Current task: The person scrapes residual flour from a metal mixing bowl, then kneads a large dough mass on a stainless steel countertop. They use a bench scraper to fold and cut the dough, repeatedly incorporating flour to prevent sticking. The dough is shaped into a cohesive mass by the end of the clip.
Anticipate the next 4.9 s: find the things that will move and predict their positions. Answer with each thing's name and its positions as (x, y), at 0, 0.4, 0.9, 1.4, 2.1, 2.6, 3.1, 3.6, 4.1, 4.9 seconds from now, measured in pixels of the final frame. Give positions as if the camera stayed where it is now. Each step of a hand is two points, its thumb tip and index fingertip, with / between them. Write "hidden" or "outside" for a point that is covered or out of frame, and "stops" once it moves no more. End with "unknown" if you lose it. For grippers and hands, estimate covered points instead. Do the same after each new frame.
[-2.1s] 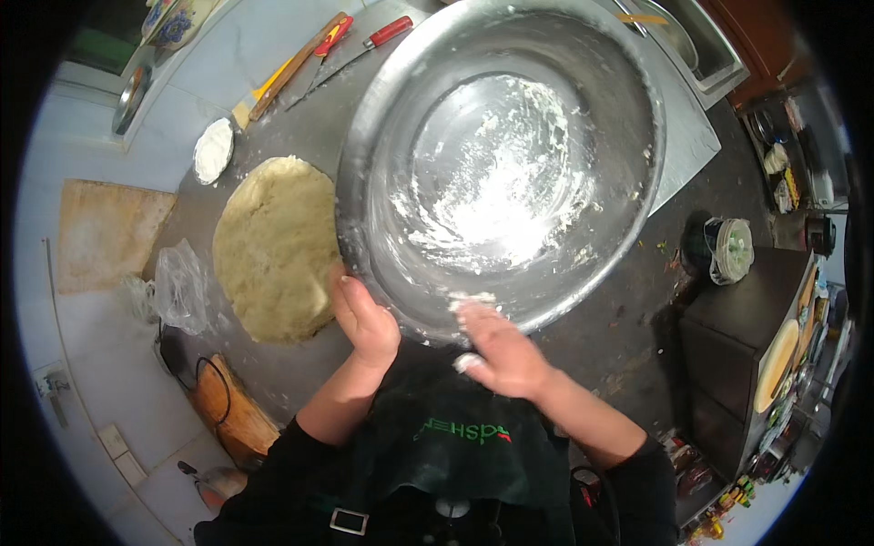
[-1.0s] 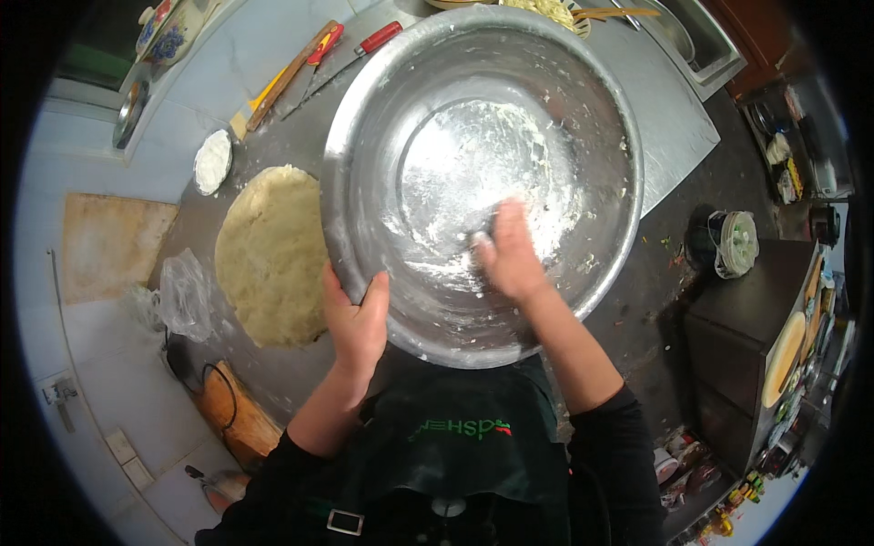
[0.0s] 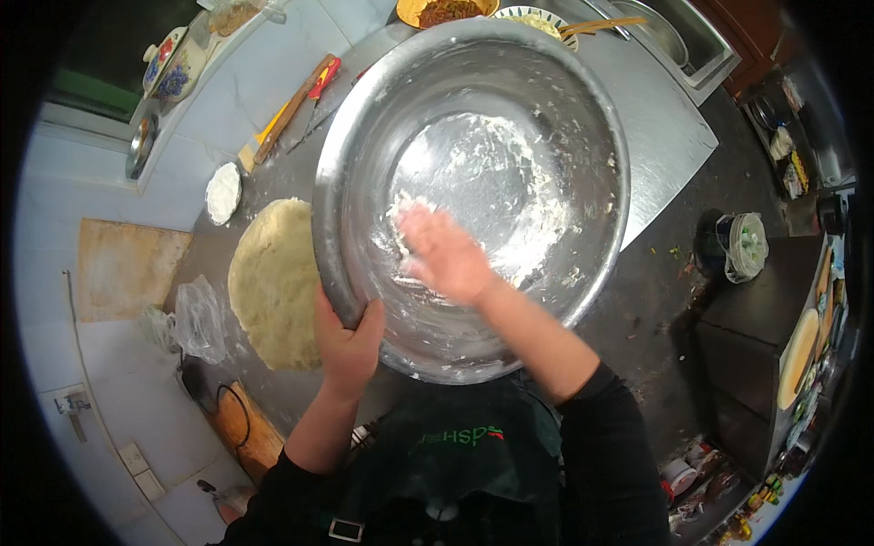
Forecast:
large metal mixing bowl: (468, 198) (476, 192) (481, 189) (483, 192) (483, 184) (466, 185) (476, 198) (466, 180) (461, 180) (475, 186)
left hand: (376, 301)/(348, 266) (379, 300)/(352, 261) (390, 314)/(366, 282) (384, 315)/(366, 294) (389, 312)/(369, 291) (364, 307)/(321, 289) (359, 310)/(333, 280) (328, 271)/(299, 250) (332, 281)/(298, 260) (357, 281)/(337, 243)
right hand: (408, 259)/(414, 208) (410, 238)/(412, 184) (496, 204)/(518, 166) (491, 297)/(496, 259) (425, 304)/(431, 268) (434, 287)/(459, 249) (378, 315)/(370, 280) (461, 288)/(482, 260) (448, 268)/(462, 228) (375, 233)/(378, 179)

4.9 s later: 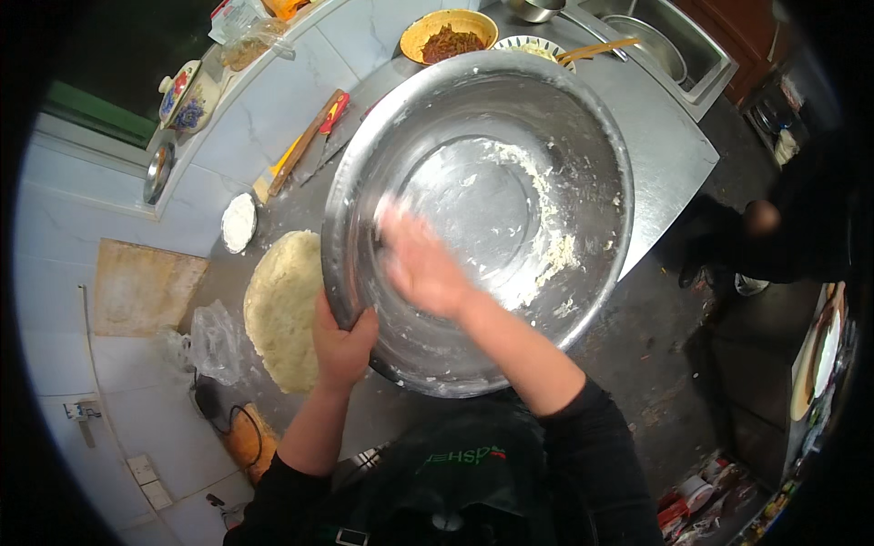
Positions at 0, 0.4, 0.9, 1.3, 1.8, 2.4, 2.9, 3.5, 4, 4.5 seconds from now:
large metal mixing bowl: (477, 218) (470, 209) (484, 244) (489, 238) (481, 236) (471, 237) (457, 232) (469, 223) (468, 242) (473, 243)
small clump of dough scraps: hidden hidden hidden hidden hidden hidden (469, 343) (542, 297) (494, 312) (496, 345)
left hand: (369, 309)/(351, 273) (370, 259)/(350, 218) (381, 319)/(354, 291) (385, 310)/(370, 289) (381, 300)/(366, 278) (375, 296)/(360, 277) (365, 286)/(351, 268) (380, 242)/(362, 208) (384, 268)/(366, 247) (412, 288)/(390, 258)
right hand: (386, 264)/(388, 214) (486, 376)/(481, 325) (460, 392)/(450, 349) (562, 257)/(567, 216) (539, 333)/(535, 306) (571, 311)/(567, 280) (513, 372)/(510, 340) (586, 335)/(575, 294) (576, 311)/(562, 278) (579, 232)/(577, 223)

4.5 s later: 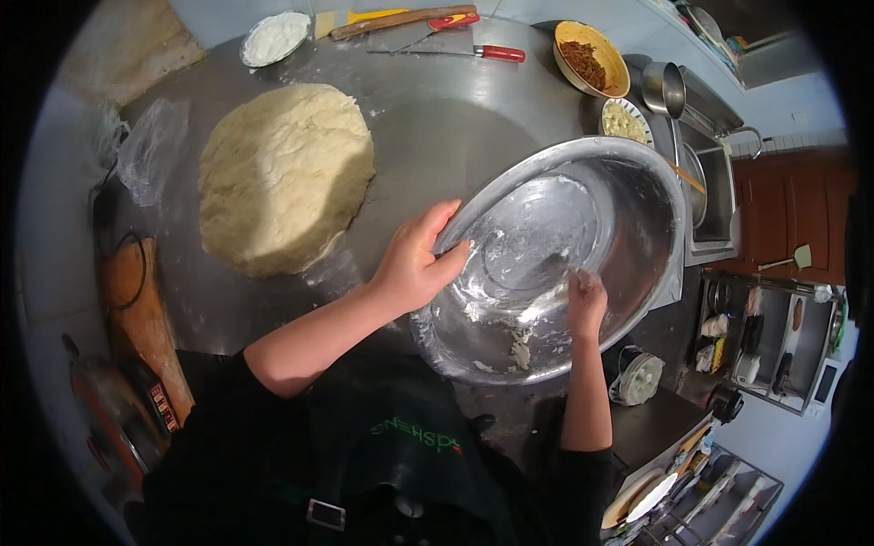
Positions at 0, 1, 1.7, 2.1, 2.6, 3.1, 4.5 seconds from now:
large metal mixing bowl: (549, 253) (583, 276) (509, 227) (527, 206) (527, 206) (527, 206) (564, 234)
small clump of dough scraps: (522, 348) (519, 340) (236, 213) (198, 192) hidden hidden hidden
left hand: (470, 248)/(469, 206) (475, 267)/(482, 228) (412, 240)/(411, 218) (318, 307)/(320, 290) (289, 292)/(296, 279) (274, 282)/(280, 268) (444, 247)/(452, 198)
right hand: (572, 281)/(573, 274) (495, 365)/(497, 331) (352, 210)/(345, 195) (274, 220)/(281, 187) (279, 172)/(275, 165) (295, 54)/(302, 40) (575, 255)/(574, 249)

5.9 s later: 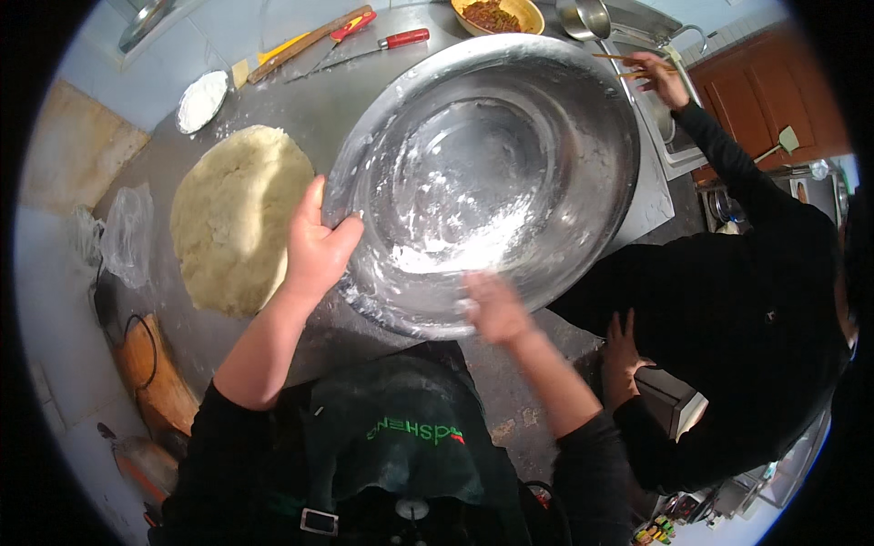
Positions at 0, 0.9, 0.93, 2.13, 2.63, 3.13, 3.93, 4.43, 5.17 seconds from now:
large metal mixing bowl: (481, 183) (487, 187) (486, 187) (481, 168) (480, 166) (517, 191) (515, 192) (503, 182) (494, 180)
left hand: (358, 216)/(349, 176) (355, 251)/(345, 223) (352, 250)/(342, 226) (341, 210)/(349, 213) (358, 172)/(353, 160) (389, 246)/(377, 227) (384, 260)/(377, 241) (379, 242)/(370, 224) (378, 265)/(373, 240)
right hand: (461, 307)/(464, 273) (414, 294)/(436, 267) (398, 295)/(416, 265) (452, 348)/(475, 309) (488, 306)/(485, 282) (483, 300)/(492, 267) (416, 300)/(433, 274) (507, 274)/(531, 245) (430, 271)/(447, 247)

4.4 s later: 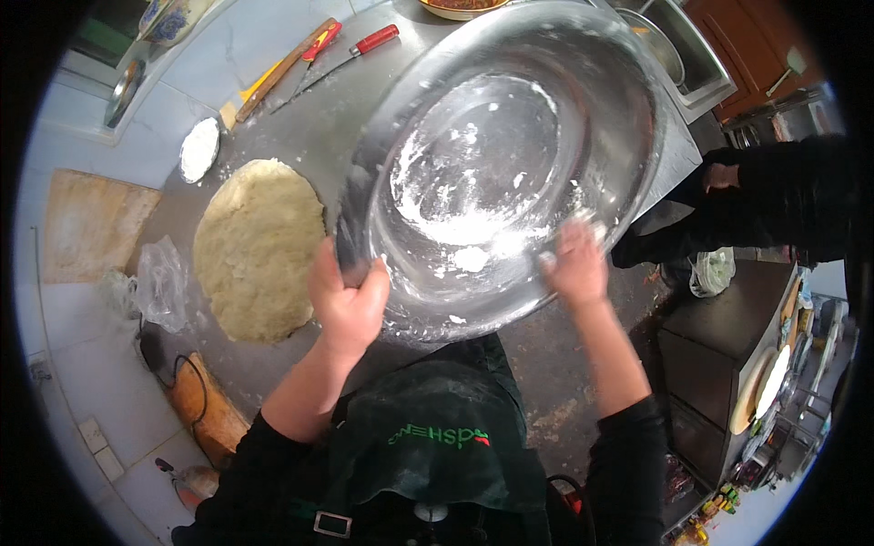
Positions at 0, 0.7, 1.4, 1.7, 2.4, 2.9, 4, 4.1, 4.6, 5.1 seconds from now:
large metal mixing bowl: (497, 168) (486, 169) (481, 162) (483, 155) (474, 153) (456, 156) (469, 188) (474, 196) (481, 213) (491, 209)
left hand: (378, 260)/(363, 245) (382, 283)/(370, 259) (367, 269)/(352, 235) (369, 268)/(359, 231) (363, 257)/(346, 221) (355, 253)/(339, 217) (347, 247)/(322, 201) (347, 244)/(321, 196) (358, 263)/(340, 214) (371, 265)/(348, 215)
right hand: (536, 258)/(556, 223) (453, 271)/(468, 242) (451, 267)/(452, 238) (491, 245)/(500, 219) (390, 258)/(397, 214) (467, 189)/(494, 165) (398, 236)/(393, 192) (396, 263)/(390, 219) (429, 147)/(434, 133) (470, 120)/(478, 123)

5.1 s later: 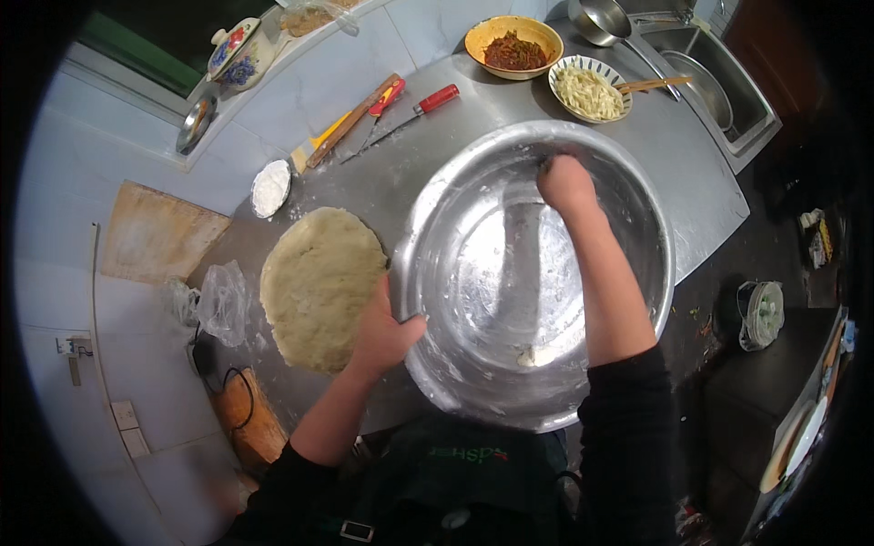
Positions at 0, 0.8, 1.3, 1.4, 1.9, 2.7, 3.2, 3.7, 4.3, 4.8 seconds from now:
large metal mixing bowl: (530, 272) (513, 245) (526, 246) (525, 248) (520, 246) (511, 240) (501, 233) (488, 220) (503, 208) (510, 220)
left hand: (420, 317)/(402, 272) (404, 324)/(388, 289) (415, 333)/(395, 304) (410, 332)/(389, 304) (411, 342)/(386, 308) (405, 342)/(373, 301) (396, 330)/(366, 286) (380, 307)/(347, 259) (387, 283)/(368, 226) (398, 289)/(381, 240)
right hand: (514, 186)/(522, 187) (453, 367)/(474, 319) (450, 359)/(465, 320) (444, 356)/(447, 313) (484, 334)/(497, 301) (449, 330)/(461, 295) (496, 271)/(535, 242) (422, 278)/(441, 228) (533, 186)/(518, 140) (439, 323)/(458, 285)

